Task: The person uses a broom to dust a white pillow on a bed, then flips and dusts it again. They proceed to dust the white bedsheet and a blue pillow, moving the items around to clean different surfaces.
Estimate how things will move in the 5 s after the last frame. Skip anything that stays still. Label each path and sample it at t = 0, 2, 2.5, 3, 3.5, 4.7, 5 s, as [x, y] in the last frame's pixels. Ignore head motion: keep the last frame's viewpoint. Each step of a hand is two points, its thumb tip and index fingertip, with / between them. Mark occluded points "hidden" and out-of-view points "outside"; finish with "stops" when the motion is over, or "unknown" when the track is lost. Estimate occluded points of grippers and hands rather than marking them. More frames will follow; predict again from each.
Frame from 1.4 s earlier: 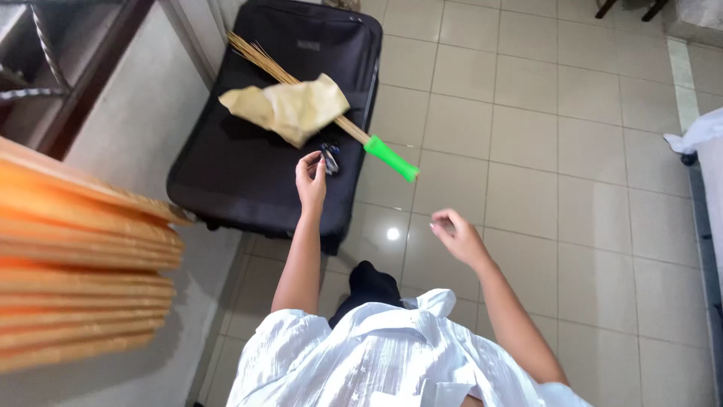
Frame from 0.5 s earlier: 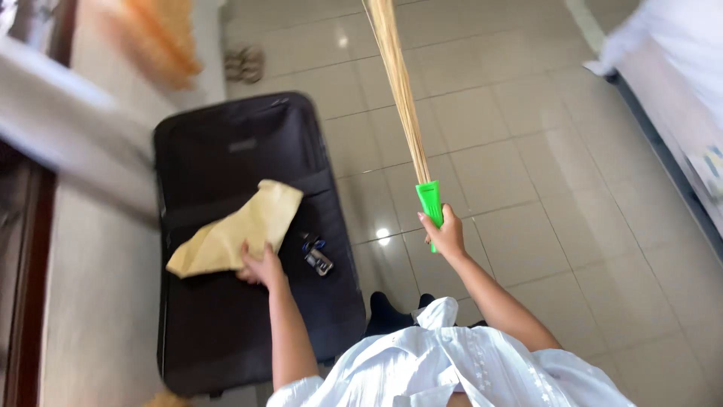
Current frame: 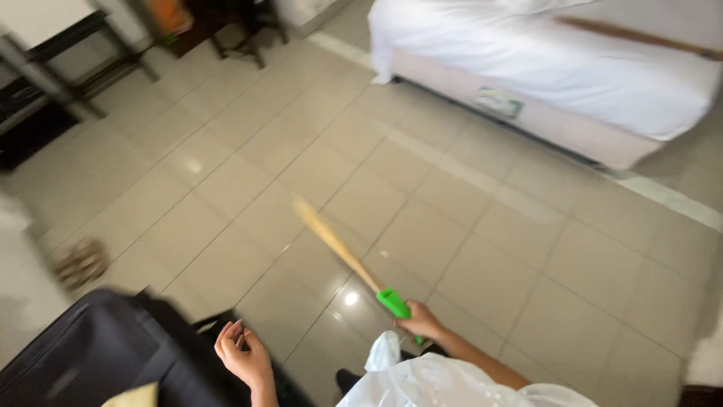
straw broom with green handle: [356, 267] outside [487, 20] [428, 173] [435, 366] outside outside
dark brown stick broom: [638, 37] [638, 37] [570, 79] [490, 127] [435, 188] outside outside
left hand: [244, 333]/[239, 324] [537, 15]/[530, 17] [518, 50]/[508, 51] [485, 187]/[476, 188] [484, 318]/[474, 317] outside outside
right hand: [394, 323]/[400, 315] [661, 64]/[666, 58] unknown

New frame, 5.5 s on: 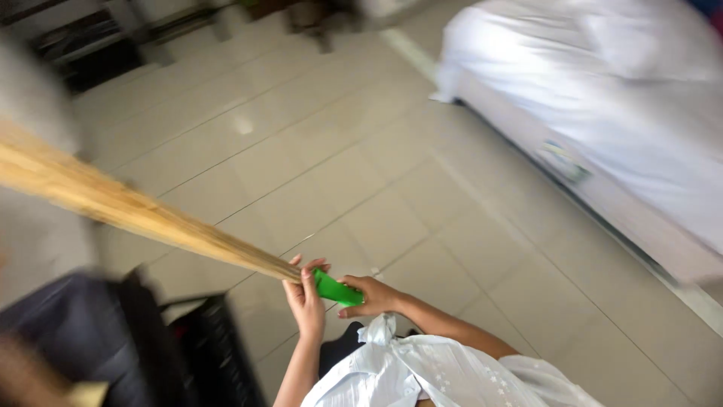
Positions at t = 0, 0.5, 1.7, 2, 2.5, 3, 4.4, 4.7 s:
straw broom with green handle: [175, 228] [416, 76] outside outside outside outside hidden hidden
white pillow: [644, 40] [644, 40] [644, 40] [644, 40] [642, 34] [643, 14] outside outside
left hand: [306, 272]/[304, 265] [486, 193]/[484, 187] [573, 24]/[576, 31] [549, 9]/[550, 16] outside outside outside outside
right hand: [340, 312]/[336, 293] [473, 241]/[481, 228] [653, 116]/[659, 120] [660, 85]/[663, 88] [651, 55]/[655, 66] [647, 35]/[648, 50] unknown

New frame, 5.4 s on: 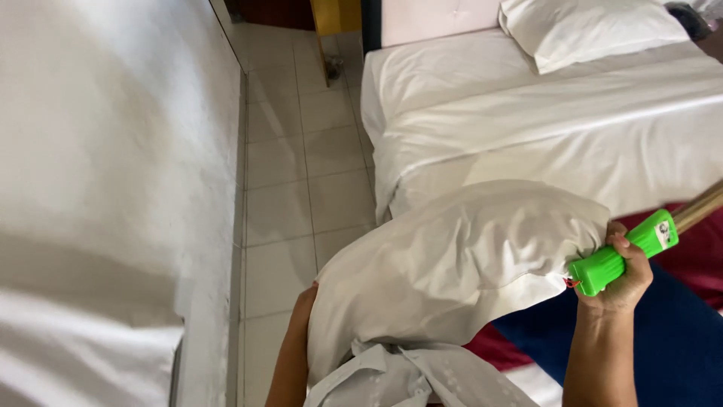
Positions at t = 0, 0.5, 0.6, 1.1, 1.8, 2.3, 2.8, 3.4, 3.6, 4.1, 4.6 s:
straw broom with green handle: [683, 219] [614, 136] [626, 131] [640, 79] [551, 124] [545, 123] [460, 113] [498, 99] [443, 101] [474, 110] [479, 109]
white pillow: [458, 266] [449, 93] [462, 74] [472, 101] [465, 78] [465, 78] [463, 92] [458, 90] [459, 87] [459, 73] [465, 56]
left hand: [317, 278]/[328, 295] [323, 115]/[333, 125] [343, 90]/[349, 101] [407, 111]/[399, 107] [444, 110]/[435, 88] [425, 117]/[416, 98] [399, 126]/[386, 142] [390, 123]/[382, 146] [389, 121]/[379, 146] [398, 102]/[393, 135] [393, 63]/[394, 81]
right hand: [617, 242]/[617, 240] [587, 139]/[593, 140] [601, 126]/[609, 128] [545, 137]/[552, 137] [513, 156]/[532, 155] [504, 158]/[525, 159] [459, 182]/[469, 184] [472, 157]/[482, 157] [444, 161]/[455, 160] [456, 160]/[466, 164] [457, 158]/[463, 160]

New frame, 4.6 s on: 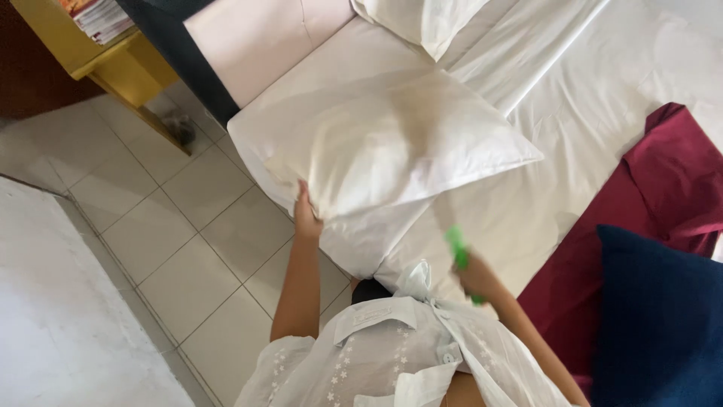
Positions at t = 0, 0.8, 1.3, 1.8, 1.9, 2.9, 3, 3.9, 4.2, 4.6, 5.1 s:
straw broom with green handle: [437, 187] [516, 195] [597, 151] [442, 175] [453, 165] [552, 187] [550, 183] [715, 291] [462, 184] [614, 221] [413, 135]
white pillow: [390, 136] [330, 93] [429, 150] [420, 174] [420, 174] [420, 174] [420, 174] [419, 151] [412, 164] stops
left hand: [300, 185]/[308, 191] [256, 16]/outside [481, 134]/[468, 125] [408, 202]/[398, 173] [402, 207]/[390, 177] [375, 210]/[336, 197] [371, 209]/[333, 200] [338, 166]/[327, 168] [337, 179]/[325, 191] [342, 204]/[327, 214] [327, 224]/[331, 229]
right hand: [454, 266]/[458, 260] [501, 298]/[499, 294] [532, 263]/[529, 250] [475, 271]/[490, 266] [476, 261]/[493, 256] [542, 249]/[559, 259] [544, 247]/[561, 258] [634, 256]/[643, 263] [481, 272]/[499, 265] [485, 255]/[493, 255] [447, 267]/[460, 257]

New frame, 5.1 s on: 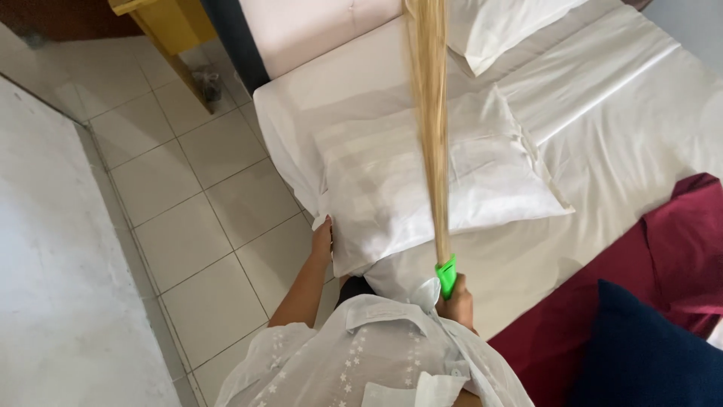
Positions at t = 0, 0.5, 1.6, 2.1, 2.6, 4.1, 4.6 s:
straw broom with green handle: [435, 147] [344, 164] [671, 248] [456, 194] [383, 132] [524, 215] [523, 226]
left hand: [328, 216]/[332, 221] [332, 196]/[314, 190] [375, 225]/[361, 198] [373, 227]/[354, 200] [369, 227]/[350, 201] [394, 155]/[382, 126] [434, 134]/[425, 106]
right hand: [437, 288]/[452, 280] [445, 293]/[456, 277] [571, 310]/[572, 325] [449, 293]/[463, 294] [437, 286]/[455, 270] [506, 302]/[513, 309] [473, 293]/[479, 309]

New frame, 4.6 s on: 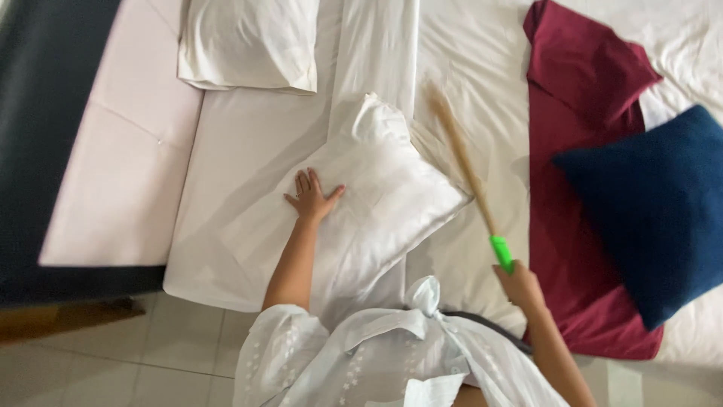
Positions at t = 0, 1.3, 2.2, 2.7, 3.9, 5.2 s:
straw broom with green handle: [471, 181] [671, 63] [587, 78] [545, 92] [526, 129] [567, 252]
white pillow: [345, 215] [427, 116] [418, 89] [399, 98] [418, 101] [473, 131]
left hand: [343, 188]/[311, 170] [323, 153]/[318, 149] [321, 76]/[305, 67] [312, 106]/[290, 92] [344, 108]/[329, 91] [382, 108]/[349, 82]
right hand: [493, 269]/[506, 272] [531, 157]/[529, 138] [521, 187]/[551, 175] [488, 207]/[487, 208] [498, 231]/[501, 238] [539, 172]/[554, 150]

